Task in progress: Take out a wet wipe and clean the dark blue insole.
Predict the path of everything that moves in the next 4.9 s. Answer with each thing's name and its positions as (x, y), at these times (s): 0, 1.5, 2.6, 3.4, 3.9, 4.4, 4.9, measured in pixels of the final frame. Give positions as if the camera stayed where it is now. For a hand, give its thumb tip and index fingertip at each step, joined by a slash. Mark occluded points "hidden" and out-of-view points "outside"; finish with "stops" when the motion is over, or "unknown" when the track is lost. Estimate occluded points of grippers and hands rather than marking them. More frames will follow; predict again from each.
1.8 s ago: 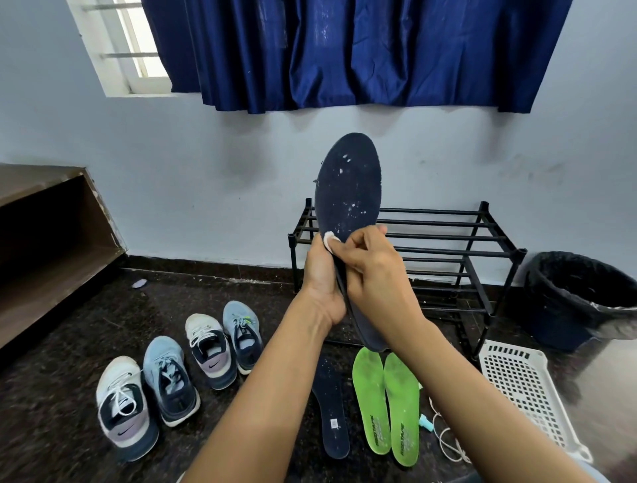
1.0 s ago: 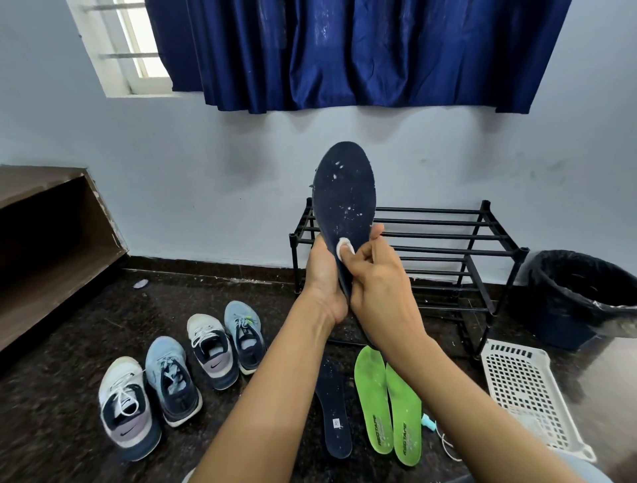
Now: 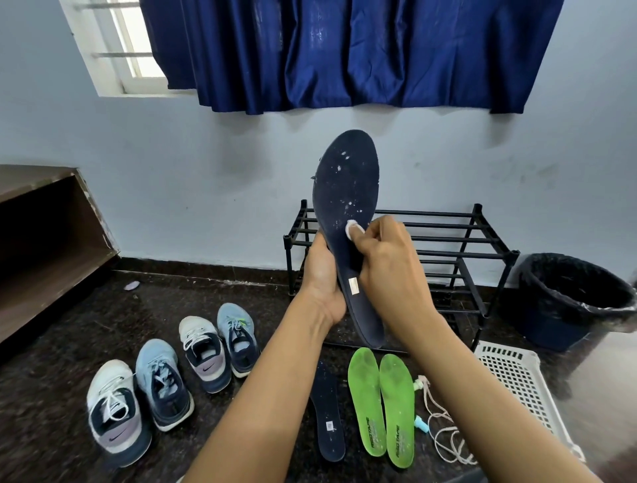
dark blue insole: (343, 237) (348, 242) (343, 231) (326, 242) (342, 232) (324, 239) (332, 246)
white wet wipe: (353, 228) (365, 233) (329, 239) (318, 275) (322, 240) (334, 277) (360, 252)
left hand: (342, 223)/(370, 230) (315, 214)/(377, 226) (301, 218)/(364, 226) (297, 221)/(344, 223) (309, 226)/(364, 228) (291, 219)/(343, 218) (293, 210)/(352, 217)
right hand: (350, 229)/(365, 249) (365, 242)/(364, 246) (343, 252)/(327, 236) (331, 284)/(314, 273) (335, 253)/(319, 240) (355, 277)/(326, 269) (371, 256)/(355, 251)

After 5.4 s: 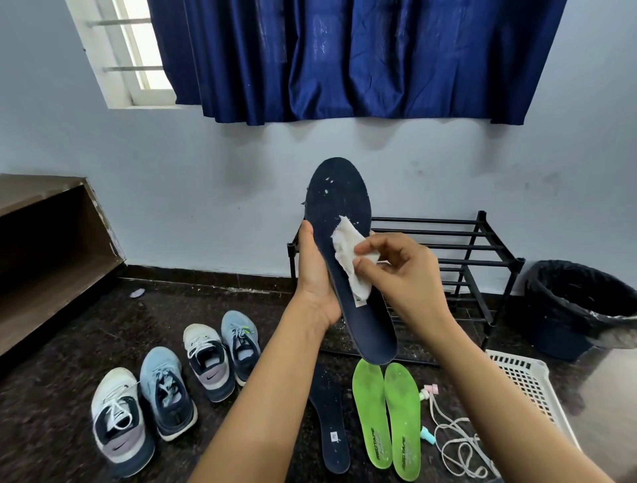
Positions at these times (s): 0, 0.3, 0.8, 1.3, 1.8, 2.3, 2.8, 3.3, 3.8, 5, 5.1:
dark blue insole: (335, 259) (340, 261) (347, 262) (344, 252) (343, 252) (336, 244) (337, 249) (345, 254) (351, 251) (343, 263) (336, 257)
white wet wipe: (351, 257) (362, 256) (375, 267) (384, 265) (366, 235) (352, 250) (352, 236) (347, 243) (342, 239) (355, 241) (351, 251)
left hand: (315, 217)/(364, 226) (315, 216)/(365, 225) (363, 220)/(381, 234) (374, 262)/(366, 239) (312, 214)/(371, 221) (298, 218)/(363, 223) (301, 218)/(373, 229) (305, 222)/(380, 242) (311, 227)/(370, 241) (315, 231)/(368, 237) (307, 229)/(363, 234)
right hand: (357, 263)/(356, 251) (372, 268)/(366, 232) (372, 278)/(385, 258) (392, 246)/(390, 254) (370, 258)/(361, 242) (348, 270)/(342, 261) (360, 256)/(343, 245) (350, 270)/(333, 257) (348, 266)/(329, 251) (363, 265)/(345, 245) (357, 280)/(337, 260)

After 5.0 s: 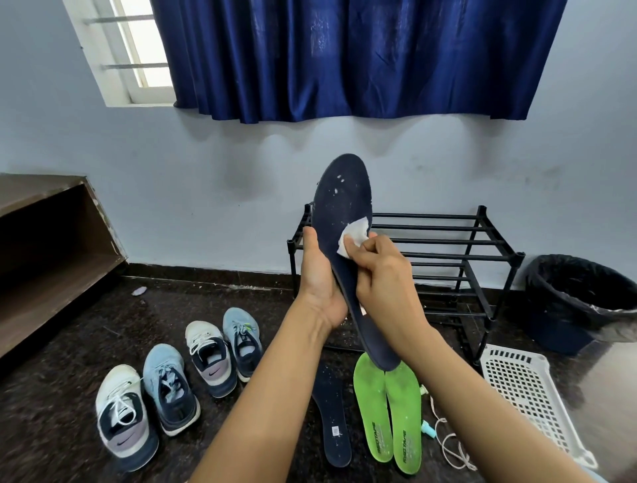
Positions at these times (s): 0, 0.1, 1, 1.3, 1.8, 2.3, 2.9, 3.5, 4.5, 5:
dark blue insole: (341, 259) (334, 253) (347, 254) (347, 254) (335, 253) (338, 260) (357, 259) (359, 260) (359, 264) (352, 268)
white wet wipe: (353, 236) (349, 246) (367, 230) (368, 227) (354, 245) (347, 239) (339, 229) (338, 242) (349, 245) (357, 237)
left hand: (313, 227)/(366, 233) (305, 225)/(361, 229) (300, 228)/(355, 226) (299, 229)/(356, 226) (298, 229)/(353, 228) (312, 229)/(366, 233) (324, 231)/(364, 235) (325, 231)/(366, 238) (324, 236)/(372, 242) (322, 235)/(368, 236)
right hand: (361, 260)/(343, 241) (355, 275)/(335, 256) (369, 251)/(358, 233) (370, 251)/(358, 227) (357, 267)/(343, 251) (352, 266)/(332, 245) (346, 254)/(326, 234) (349, 273)/(325, 254) (351, 263)/(338, 248) (362, 264)/(351, 241)

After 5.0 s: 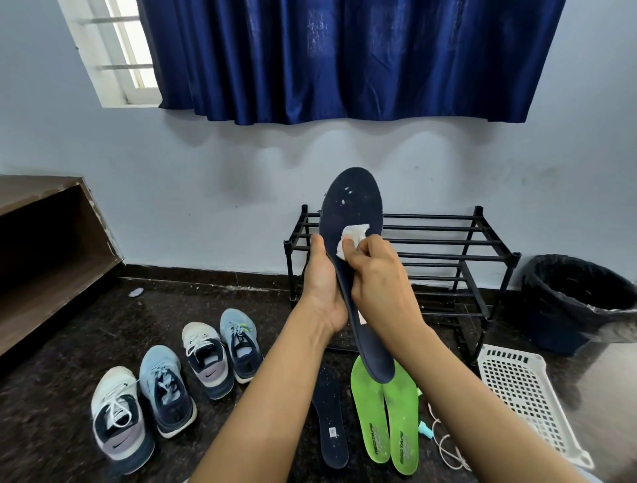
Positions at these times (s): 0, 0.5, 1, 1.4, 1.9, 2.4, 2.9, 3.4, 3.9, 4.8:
dark blue insole: (347, 269) (338, 269) (351, 271) (350, 277) (350, 271) (351, 271) (350, 279) (348, 276) (354, 284) (352, 294)
white wet wipe: (352, 238) (347, 251) (364, 238) (370, 246) (367, 245) (373, 244) (364, 249) (363, 246) (360, 246) (347, 258)
left hand: (317, 236)/(363, 237) (309, 234)/(355, 237) (315, 229)/(362, 239) (318, 232)/(362, 243) (316, 231)/(361, 240) (316, 230)/(363, 240) (310, 212)/(363, 226) (305, 218)/(370, 229) (310, 225)/(376, 235) (308, 229)/(371, 243)
right hand: (357, 265)/(346, 241) (351, 283)/(343, 257) (379, 272)/(371, 242) (378, 285)/(373, 258) (375, 277)/(371, 256) (377, 273)/(374, 244) (371, 275)/(361, 251) (358, 263)/(350, 256) (368, 255)/(377, 240) (355, 272)/(363, 261)

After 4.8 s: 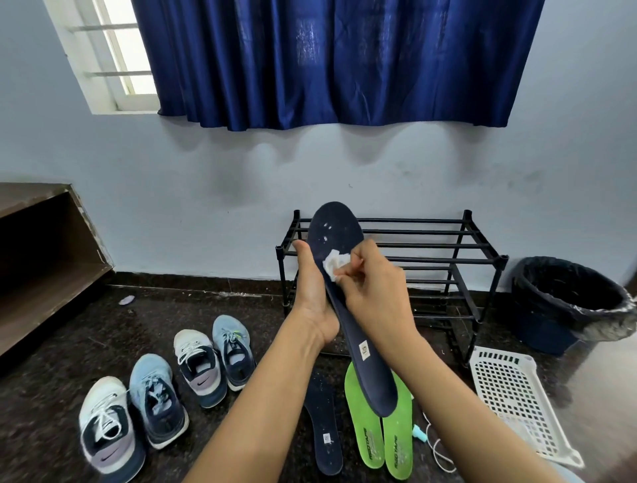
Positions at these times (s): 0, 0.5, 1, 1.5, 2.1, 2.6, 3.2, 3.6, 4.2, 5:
white wet wipe: (336, 263) (350, 249) (356, 247) (351, 243) (321, 273) (338, 259) (324, 259) (328, 248) (316, 257) (335, 260)
left hand: (297, 235)/(360, 248) (304, 236)/(367, 248) (306, 236)/(369, 250) (301, 237)/(363, 244) (286, 226)/(344, 241) (306, 231)/(364, 247) (302, 234)/(356, 249) (324, 237)/(363, 250) (314, 238)/(353, 247) (306, 229)/(363, 246)
right hand: (344, 277)/(352, 267) (364, 261)/(368, 249) (359, 262)/(371, 253) (357, 258)/(369, 249) (324, 297)/(339, 279) (344, 269)/(338, 267) (329, 266)/(324, 260) (334, 256)/(327, 245) (328, 258)/(319, 252) (337, 254)/(333, 253)

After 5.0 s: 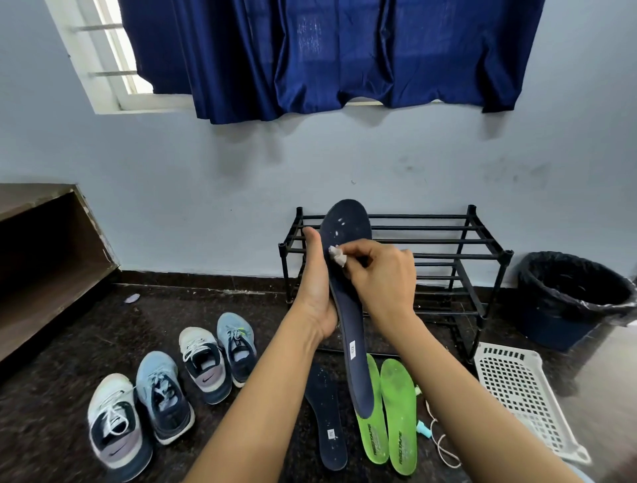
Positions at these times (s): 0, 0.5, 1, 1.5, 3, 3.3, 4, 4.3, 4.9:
dark blue insole: (348, 300) (343, 298) (348, 299) (355, 302) (352, 299) (349, 299) (360, 305) (354, 304) (360, 312)
white wet wipe: (337, 256) (331, 257) (339, 254) (341, 247) (350, 257) (334, 260) (343, 235) (334, 237) (342, 235)
left hand: (307, 225)/(365, 242) (302, 224)/(357, 243) (311, 233)/(356, 249) (313, 236)/(358, 248) (308, 240)/(347, 245) (305, 236)/(350, 244) (322, 236)/(370, 252) (324, 231)/(368, 246) (333, 237)/(377, 254)
right hand: (339, 250)/(335, 249) (345, 263)/(339, 261) (358, 262)/(351, 259) (362, 258)/(354, 251) (368, 266)/(361, 259) (354, 270)/(344, 263) (354, 245)/(349, 236) (345, 246)/(338, 236) (353, 247)/(347, 238)

